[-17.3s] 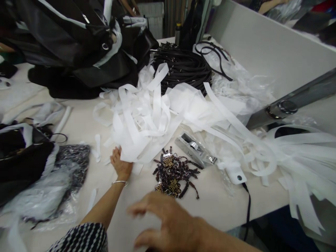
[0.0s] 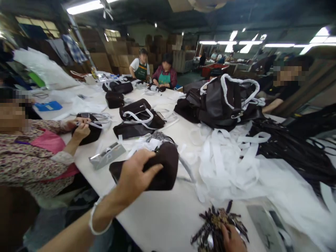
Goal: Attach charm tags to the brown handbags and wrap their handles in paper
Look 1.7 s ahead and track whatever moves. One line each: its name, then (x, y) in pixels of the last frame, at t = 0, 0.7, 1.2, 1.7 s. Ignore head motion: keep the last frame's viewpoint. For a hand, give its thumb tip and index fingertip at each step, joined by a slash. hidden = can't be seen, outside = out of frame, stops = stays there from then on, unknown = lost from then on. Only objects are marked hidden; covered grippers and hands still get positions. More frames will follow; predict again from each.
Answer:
dark brown shoulder bag: (150, 169) (151, 209) (151, 210) (147, 208)
single charm tag: hidden hidden (207, 208) (181, 207)
left hand: (158, 164)/(154, 159) (170, 189)/(176, 186) (176, 190)/(180, 189) (174, 232)/(182, 215)

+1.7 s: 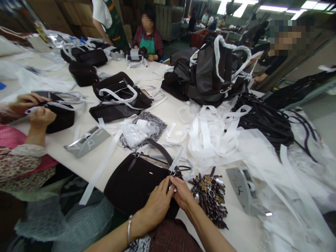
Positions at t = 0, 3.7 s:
single charm tag: (172, 179) (156, 183)
left hand: (166, 200)/(173, 185) (166, 176)/(165, 180)
right hand: (171, 176)/(169, 178) (171, 241)/(167, 231)

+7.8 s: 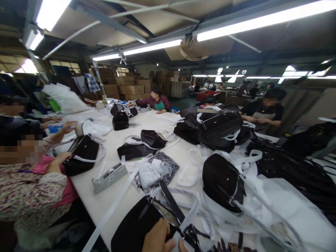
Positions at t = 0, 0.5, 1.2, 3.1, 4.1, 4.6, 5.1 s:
dark brown shoulder bag: (147, 230) (147, 237) (148, 246) hidden (139, 239) outside outside
white wrapping paper sheet: hidden (176, 251) outside hidden outside outside outside
left hand: (177, 250)/(173, 242) (177, 249)/(172, 248) (180, 250)/(176, 251) unknown

